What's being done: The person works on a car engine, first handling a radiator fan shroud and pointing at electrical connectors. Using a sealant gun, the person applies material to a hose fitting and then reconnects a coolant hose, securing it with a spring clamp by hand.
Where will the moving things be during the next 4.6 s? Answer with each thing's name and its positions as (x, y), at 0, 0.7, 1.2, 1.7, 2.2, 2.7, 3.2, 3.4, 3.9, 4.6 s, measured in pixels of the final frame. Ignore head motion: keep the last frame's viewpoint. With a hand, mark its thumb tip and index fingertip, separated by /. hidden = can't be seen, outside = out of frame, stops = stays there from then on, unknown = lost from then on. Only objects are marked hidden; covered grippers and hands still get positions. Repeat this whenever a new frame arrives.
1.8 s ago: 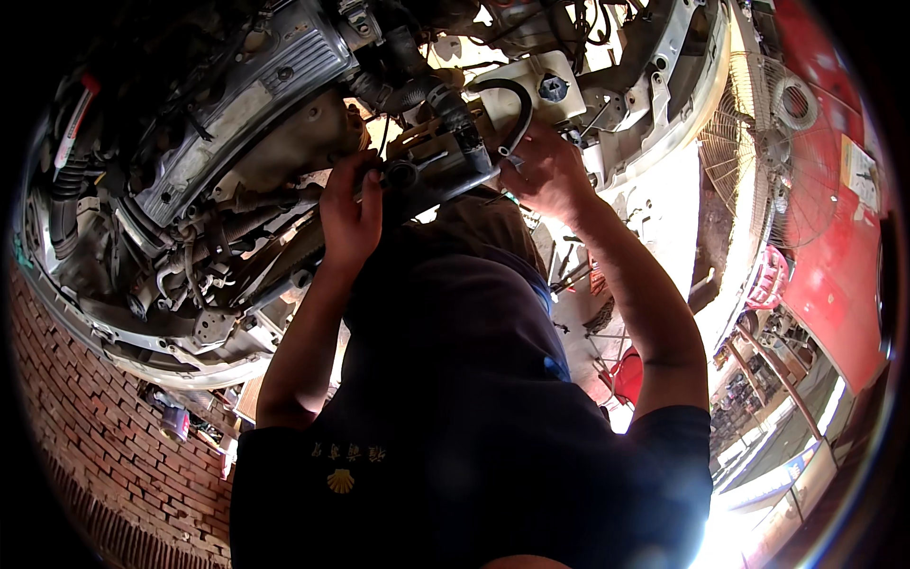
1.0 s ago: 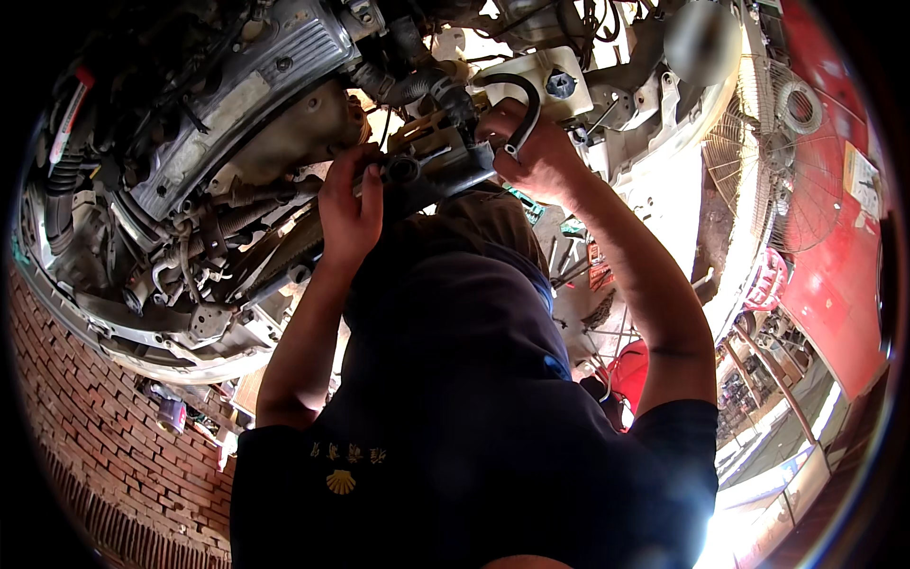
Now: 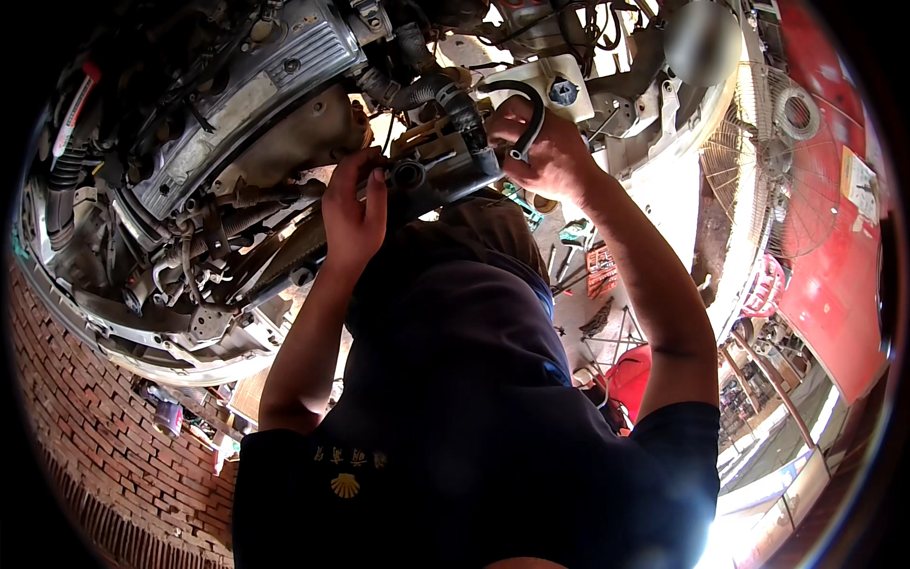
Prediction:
thick black coolant hose: (441, 90) (441, 90) (441, 90) (441, 90) (441, 90) (441, 90) (441, 90) (448, 97) (465, 93) (468, 97)
left hand: (376, 171)/(375, 153) (377, 170)/(374, 153) (377, 170)/(376, 152) (375, 170)/(376, 154) (379, 169)/(377, 155) (381, 171)/(378, 154) (401, 131)/(409, 100) (438, 99)/(475, 70) (445, 94)/(468, 67) (447, 95)/(468, 66)
right hand: (514, 155)/(493, 133) (518, 150)/(496, 123) (497, 175)/(484, 127) (487, 200)/(486, 129) (506, 181)/(470, 134) (481, 184)/(495, 123) (493, 181)/(503, 122) (479, 185)/(491, 119) (498, 188)/(491, 127) (506, 181)/(504, 125)

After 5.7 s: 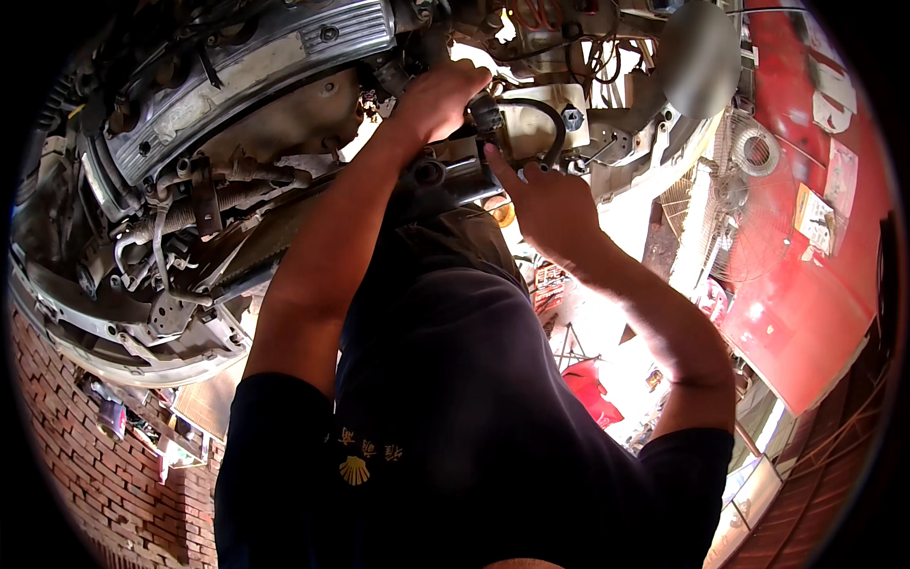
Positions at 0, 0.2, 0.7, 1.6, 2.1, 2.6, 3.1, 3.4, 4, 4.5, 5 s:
left hand: (455, 99)/(481, 78) (454, 99)/(481, 80) (451, 100)/(479, 81) (452, 102)/(479, 77) (459, 99)/(481, 84) (461, 99)/(487, 79) (467, 97)/(489, 77) (474, 94)/(495, 76) (473, 91)/(490, 78) (463, 98)/(488, 82) (464, 94)/(487, 78)
right hand: (523, 198)/(497, 152) (501, 189)/(506, 145) (507, 139)/(506, 150) (511, 193)/(488, 145) (522, 141)/(500, 151) (508, 183)/(496, 155) (537, 165)/(487, 151) (525, 147)/(481, 131) (531, 159)/(486, 150) (509, 201)/(499, 144) (529, 115)/(489, 142)

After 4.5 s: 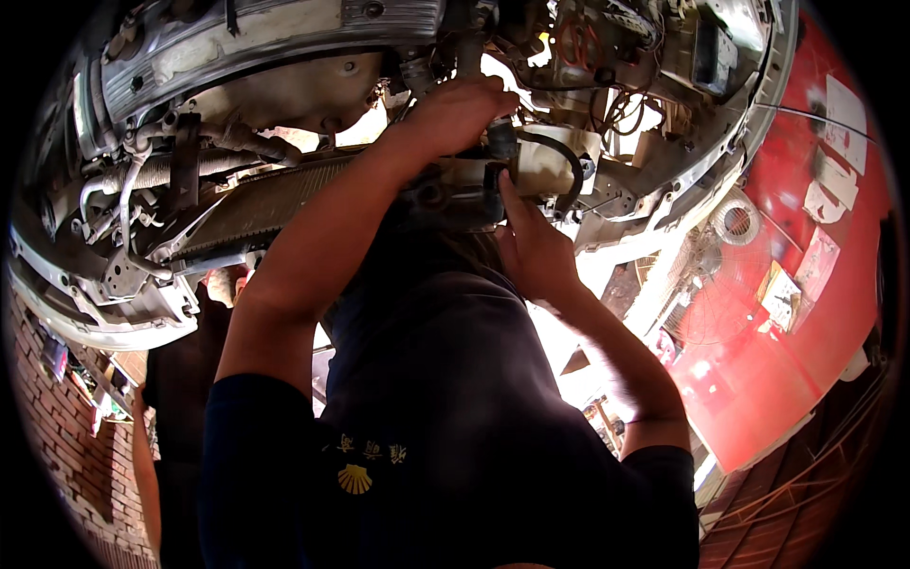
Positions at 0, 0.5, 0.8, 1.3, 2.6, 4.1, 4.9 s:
right hand: (499, 232)/(505, 172) (543, 150)/(495, 167) (539, 140)/(489, 169) (523, 210)/(504, 173) (516, 213)/(485, 175) (540, 165)/(492, 190) (508, 214)/(486, 175)

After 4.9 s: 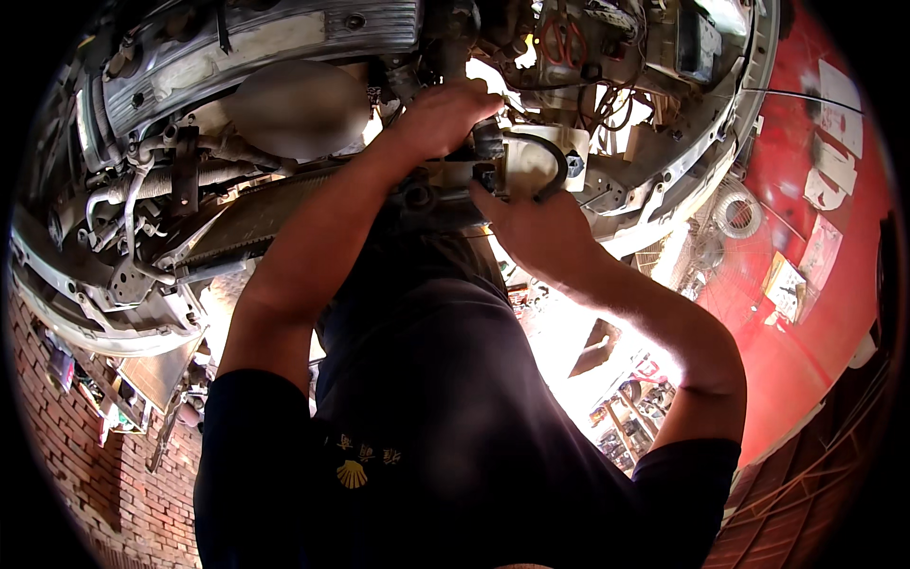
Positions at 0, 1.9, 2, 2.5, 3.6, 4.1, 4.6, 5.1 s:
thick black coolant hose: (483, 131) (473, 130) (473, 129) (460, 113) (472, 106) (466, 113) (462, 109) (462, 106)
black car radiator: (400, 213) (400, 199) (400, 199) (392, 199) (425, 217) (424, 197) (412, 188) (386, 198)
left hand: (465, 119)/(494, 104) (458, 118)/(490, 105) (458, 119)/(490, 106) (454, 117)/(477, 99) (476, 102)/(468, 97) (479, 103)/(464, 101) (481, 101)/(467, 98) (363, 196)/(371, 171)
right hand: (499, 214)/(476, 177) (495, 214)/(518, 168) (492, 214)/(518, 169) (506, 191)/(534, 164) (547, 176)/(567, 161) (535, 163)/(559, 147) (527, 152)/(554, 138) (494, 212)/(530, 183)

